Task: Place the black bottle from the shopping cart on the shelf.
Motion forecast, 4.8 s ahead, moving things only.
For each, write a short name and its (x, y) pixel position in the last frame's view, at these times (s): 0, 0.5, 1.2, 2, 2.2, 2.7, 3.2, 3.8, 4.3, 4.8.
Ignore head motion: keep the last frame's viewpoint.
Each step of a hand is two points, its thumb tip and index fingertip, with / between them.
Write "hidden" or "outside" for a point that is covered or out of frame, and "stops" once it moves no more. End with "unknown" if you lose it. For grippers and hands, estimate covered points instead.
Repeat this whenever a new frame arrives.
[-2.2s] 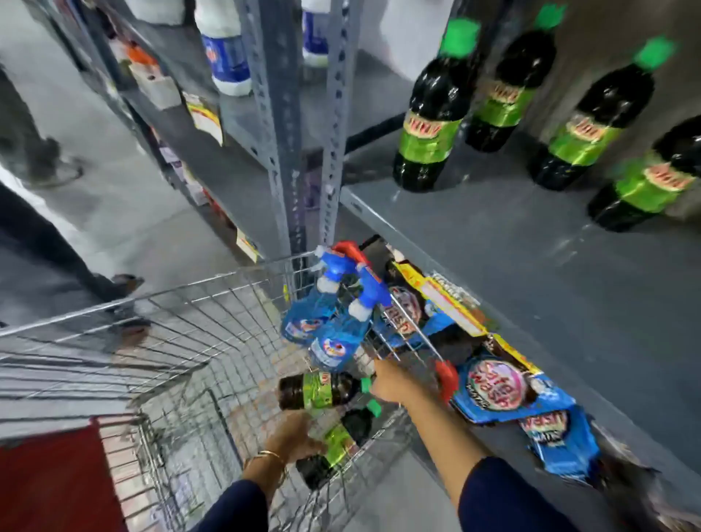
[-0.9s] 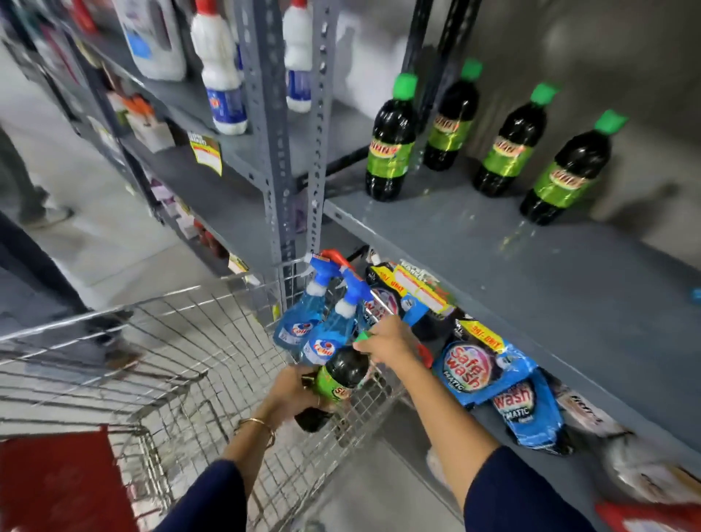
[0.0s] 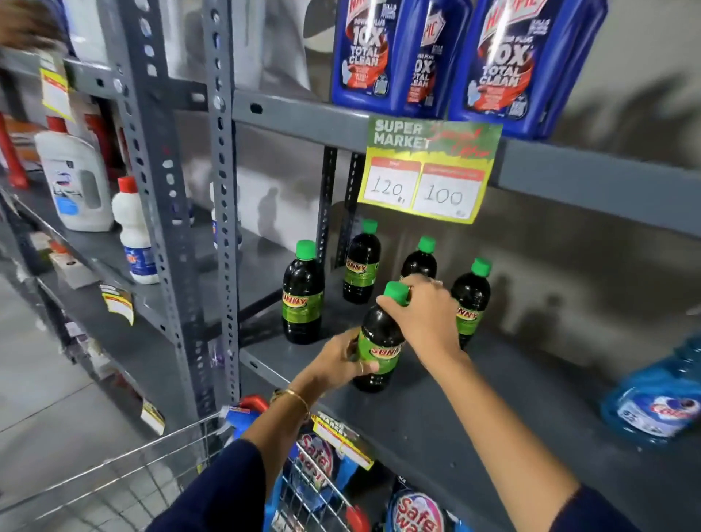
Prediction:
black bottle with green cap: (380, 342) (383, 324) stops
black bottle with green cap: outside outside outside outside outside (241, 531) (394, 414) (447, 378) stops
left hand: (382, 372)/(376, 341) (381, 352)/(377, 320) (206, 505)/(218, 486) outside outside outside/(229, 531) (416, 469)/(377, 419) (468, 416)/(434, 375) (406, 419)/(378, 368) (239, 485)/(228, 467)
right hand: (379, 292)/(399, 283) (387, 284)/(406, 272) (283, 468)/(279, 462) outside outside (268, 495)/(277, 474) (412, 374)/(420, 349) (464, 336)/(470, 314) (457, 334)/(463, 298) (278, 417)/(278, 401)

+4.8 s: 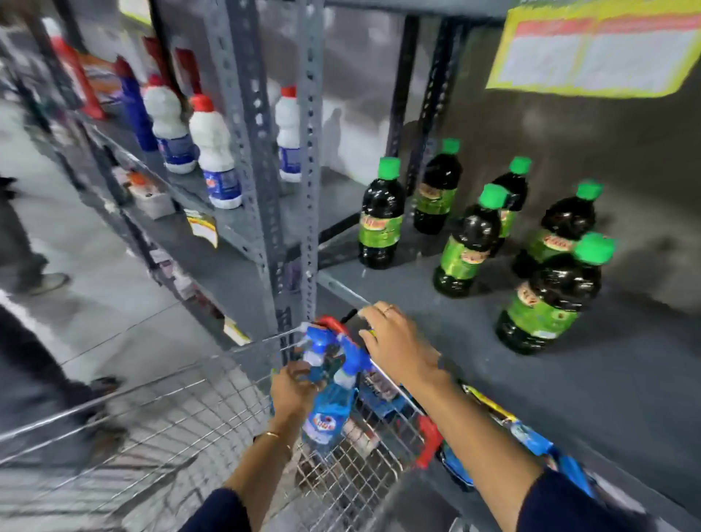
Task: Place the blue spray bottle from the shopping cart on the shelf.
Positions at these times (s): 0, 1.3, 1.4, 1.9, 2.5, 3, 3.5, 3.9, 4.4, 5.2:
blue spray bottle: (332, 406) (342, 430) (346, 427) (527, 406) outside outside outside outside stops
blue spray bottle: (313, 360) (313, 360) (313, 360) (313, 360) (313, 360) (313, 360) (313, 360) (313, 360) (313, 360) (304, 376)
left hand: (324, 386)/(313, 371) (341, 450)/(333, 420) (347, 445)/(337, 418) (533, 426)/(498, 370) outside outside outside (678, 408)/(657, 397) (379, 365)/(373, 362) (305, 391)/(291, 368)
right hand: (365, 330)/(362, 317) (366, 386)/(347, 362) (369, 378)/(352, 351) (640, 320)/(596, 268) outside outside outside outside (561, 320)/(535, 303) (329, 339)/(327, 314)

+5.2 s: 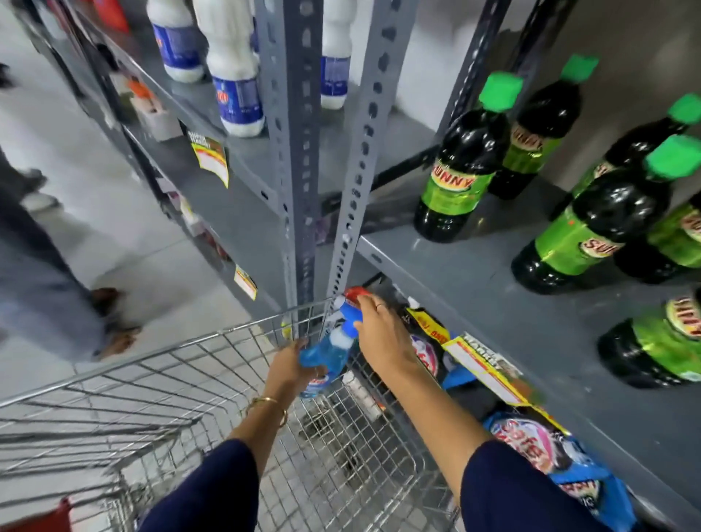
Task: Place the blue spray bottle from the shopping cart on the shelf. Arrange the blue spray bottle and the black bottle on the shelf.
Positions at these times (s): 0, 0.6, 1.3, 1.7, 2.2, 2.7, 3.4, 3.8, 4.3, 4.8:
blue spray bottle: (326, 356) (337, 379) (630, 499) outside outside outside outside outside outside outside
left hand: (326, 373)/(310, 342) (336, 392)/(326, 358) (638, 521)/(613, 457) outside outside outside outside outside outside outside
right hand: (361, 320)/(361, 289) (362, 356)/(354, 337) outside unknown

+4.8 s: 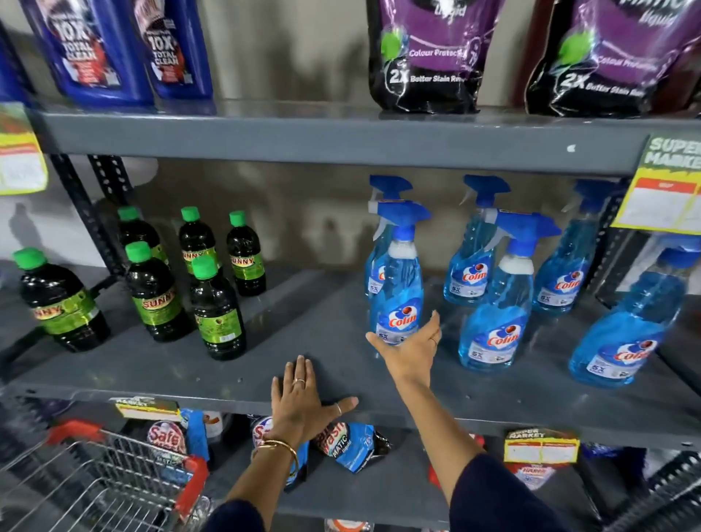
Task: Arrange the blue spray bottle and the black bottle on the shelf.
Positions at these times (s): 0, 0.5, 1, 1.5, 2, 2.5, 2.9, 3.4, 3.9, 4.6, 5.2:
black bottle with green cap: (217, 314) (217, 314) (217, 314) (217, 314) (217, 314) (215, 311) (217, 308) (211, 309) (192, 303) stops
blue spray bottle: (399, 291) (399, 287) (398, 291) (395, 301) (393, 307) stops
left hand: (355, 395)/(304, 354) (354, 396)/(304, 355) (353, 395)/(305, 355) (353, 396)/(304, 356) (246, 401)/(231, 365) (189, 392)/(160, 353) (205, 388)/(161, 353) (186, 392)/(160, 353) (179, 389)/(125, 356) (150, 390)/(89, 350) (152, 390)/(88, 352)
right hand: (367, 335)/(431, 311) (364, 330)/(421, 317) (363, 334)/(422, 320) (355, 348)/(420, 330) (296, 346)/(294, 333) (202, 350)/(239, 332) (205, 345)/(224, 322) (206, 348)/(216, 317) (170, 336)/(168, 325) (148, 329)/(169, 294) (123, 342)/(181, 301)

